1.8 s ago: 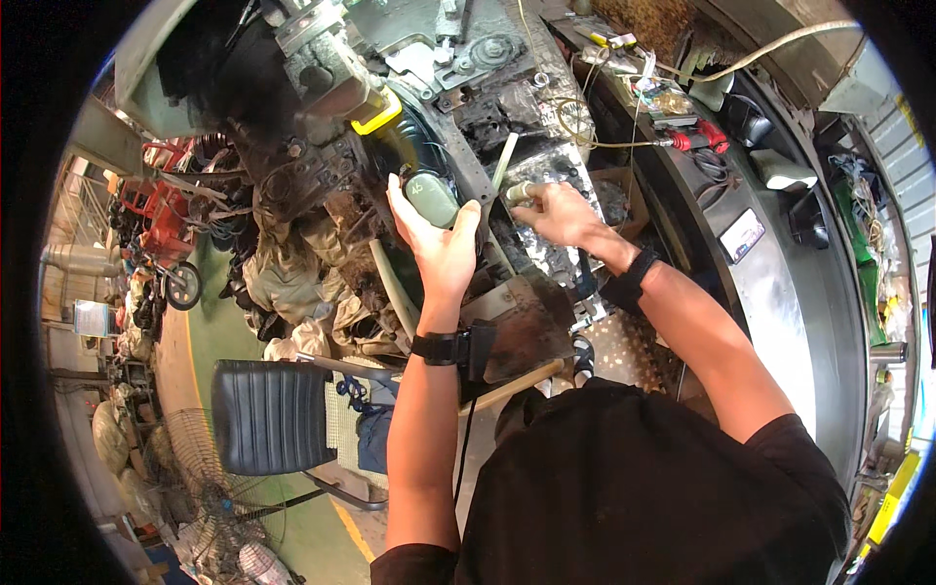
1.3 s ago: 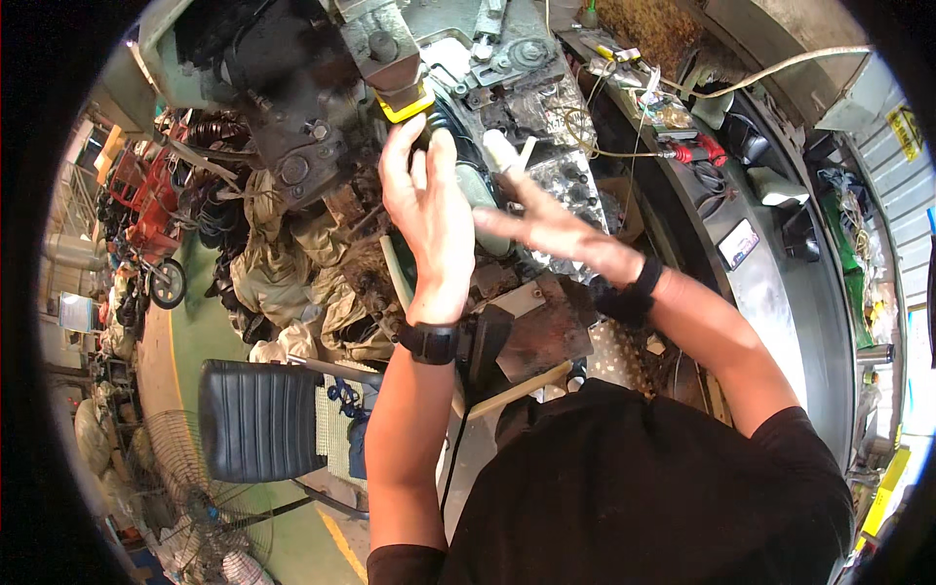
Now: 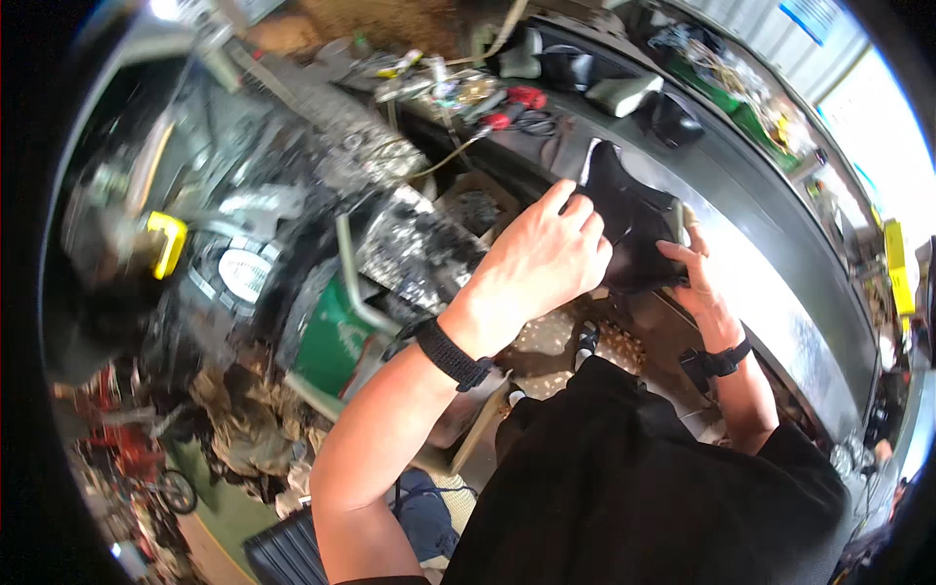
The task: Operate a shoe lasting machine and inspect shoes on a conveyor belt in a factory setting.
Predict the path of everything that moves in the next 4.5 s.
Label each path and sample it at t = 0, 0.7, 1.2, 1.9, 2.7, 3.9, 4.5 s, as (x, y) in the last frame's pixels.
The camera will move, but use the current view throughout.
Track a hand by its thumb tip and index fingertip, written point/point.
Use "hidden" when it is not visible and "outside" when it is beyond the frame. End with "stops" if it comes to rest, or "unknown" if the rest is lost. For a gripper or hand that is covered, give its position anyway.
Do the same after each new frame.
black leather shoe on a green last: (632, 222) (831, 313) stops
black leather shoe upper: (674, 120) (674, 120) (696, 126) (754, 251) (757, 238) (678, 242) (678, 222)
green shoe last: (624, 94) (624, 94) (624, 94) (641, 106) (708, 197) hidden hidden
left hand: (586, 253)/(581, 246) (684, 200)/(688, 197) (607, 187)/(606, 182) (621, 139)/(618, 97) (709, 227)/(707, 237) (669, 196)/(646, 190) (655, 169)/(643, 173)
right hand: (667, 251)/(678, 211) (779, 257)/(776, 257) (691, 146)/(709, 164) (764, 322)/(764, 320) (773, 300)/(771, 291) (675, 287)/(710, 256) (694, 272)/(702, 246)

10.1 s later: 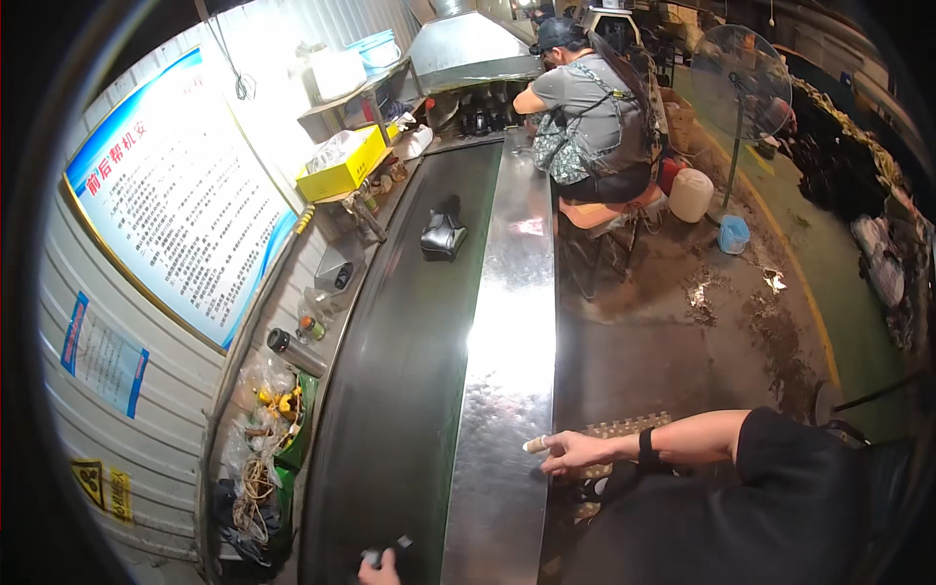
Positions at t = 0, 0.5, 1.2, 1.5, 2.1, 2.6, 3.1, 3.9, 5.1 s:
black leather shoe upper: (425, 551) (491, 496) (493, 488) (473, 465) (493, 526) (527, 519) (525, 535) outside hidden
green shoe last: hidden hidden (441, 552) (466, 543) (527, 533) (568, 509) (567, 516) outside hidden
left hand: (391, 558)/(380, 559) outside (506, 563)/(485, 554) (548, 521)/(541, 521) (418, 549)/(423, 552) (475, 527)/(471, 543) (471, 555)/(476, 562) unknown
right hand: (540, 471)/(524, 450) (531, 476)/(526, 455) (517, 448)/(509, 446) (525, 419)/(513, 425) (552, 542)/(512, 499) (597, 508)/(546, 495) (599, 501)/(537, 496) outside unknown

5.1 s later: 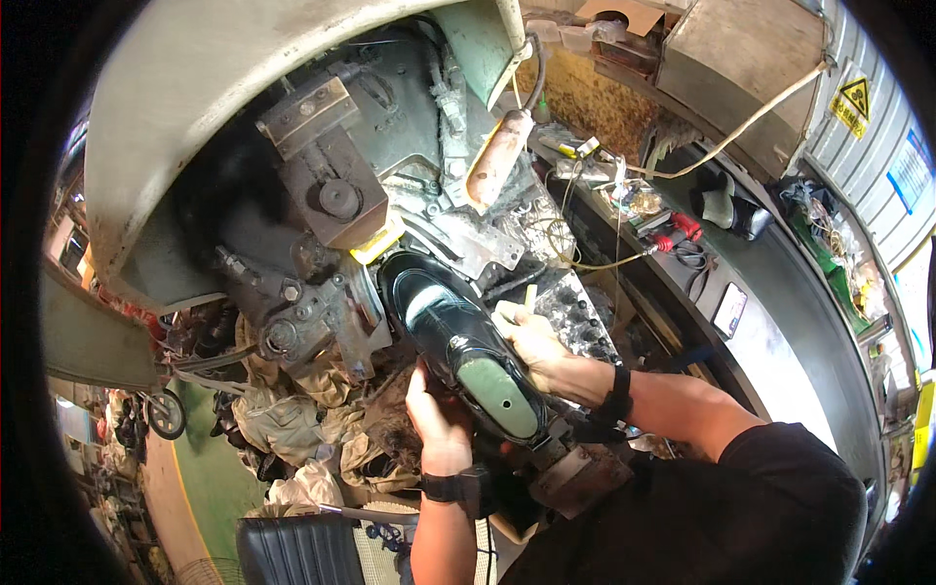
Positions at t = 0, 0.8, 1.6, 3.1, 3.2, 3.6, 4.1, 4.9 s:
black leather shoe upper: hidden hidden hidden (534, 500) (644, 456) (742, 385) (860, 455) (860, 455)
green shoe last: hidden hidden hidden (545, 479) (596, 464) (729, 368) (863, 469) (863, 469)
left hand: (417, 359)/(437, 341) (427, 361)/(447, 347) (404, 450)/(389, 444) (374, 476)/(394, 446) (452, 433)/(466, 401) (709, 348)/(706, 356) (689, 394)/(680, 394) (577, 499)/(564, 479)
right hand: (492, 316)/(489, 311) (485, 314)/(480, 312) (622, 308)/(615, 312) (650, 528)/(670, 433) (702, 505)/(728, 414) (804, 383)/(807, 360) (837, 429)/(839, 426) (610, 353)/(596, 327)

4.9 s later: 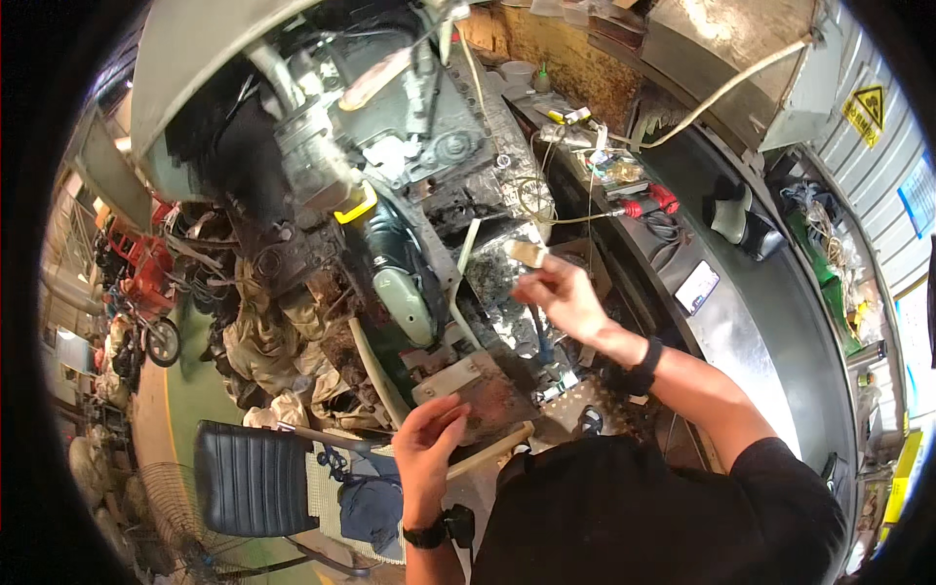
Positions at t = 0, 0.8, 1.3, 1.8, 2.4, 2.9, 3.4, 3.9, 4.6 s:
black leather shoe upper: (389, 249) (401, 246) (383, 322) (594, 335) (803, 408) (828, 464) stops
green shoe last: (404, 304) (406, 298) (466, 371) (637, 369) (816, 427) (828, 465) stops
black leather shoe upper: (760, 235) (760, 235) (760, 235) (760, 235) (760, 235) (760, 235) (803, 287) (787, 380) (801, 394)
green shoe last: (730, 215) (730, 215) (730, 215) (730, 215) (730, 215) (730, 215) (730, 215) (754, 240) (787, 344)
left hand: (465, 424)/(456, 400) (386, 386)/(387, 375) (318, 312)/(329, 289) (526, 256)/(547, 255) (720, 351)/(716, 340) (613, 346)/(605, 342) (682, 285)/(677, 283) (747, 271)/(728, 231) (728, 378)/(751, 385)
right hand: (525, 286)/(516, 260) (408, 328)/(430, 264) (474, 407)/(470, 316) (651, 429)/(682, 345) (820, 417)/(812, 420) (774, 338)/(789, 347) (801, 322)/(804, 331) (755, 452)/(755, 459) (766, 459)/(762, 449)

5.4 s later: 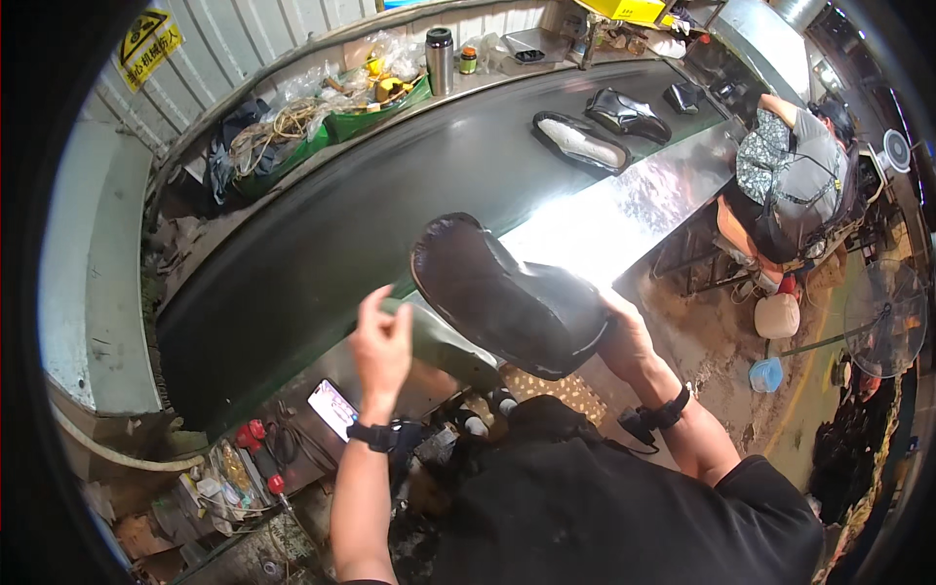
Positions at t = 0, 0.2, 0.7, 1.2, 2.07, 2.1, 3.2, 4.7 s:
black leather shoe upper: (505, 300) (485, 308) (447, 354) (470, 366) (428, 424) (425, 436) outside outside
green shoe last: (442, 345) (442, 345) (416, 327) (507, 382) (506, 465) (506, 484) outside outside
left hand: (404, 307)/(388, 290) (425, 294)/(413, 278) (380, 315)/(392, 319) (383, 331)/(383, 339) (345, 391)/(345, 397) (338, 405)/(339, 411) outside outside
right hand: (605, 289)/(578, 278) (587, 289)/(563, 275) (530, 416)/(512, 401) (522, 413)/(514, 344) (453, 393)/(441, 348) (442, 403)/(429, 368) outside outside

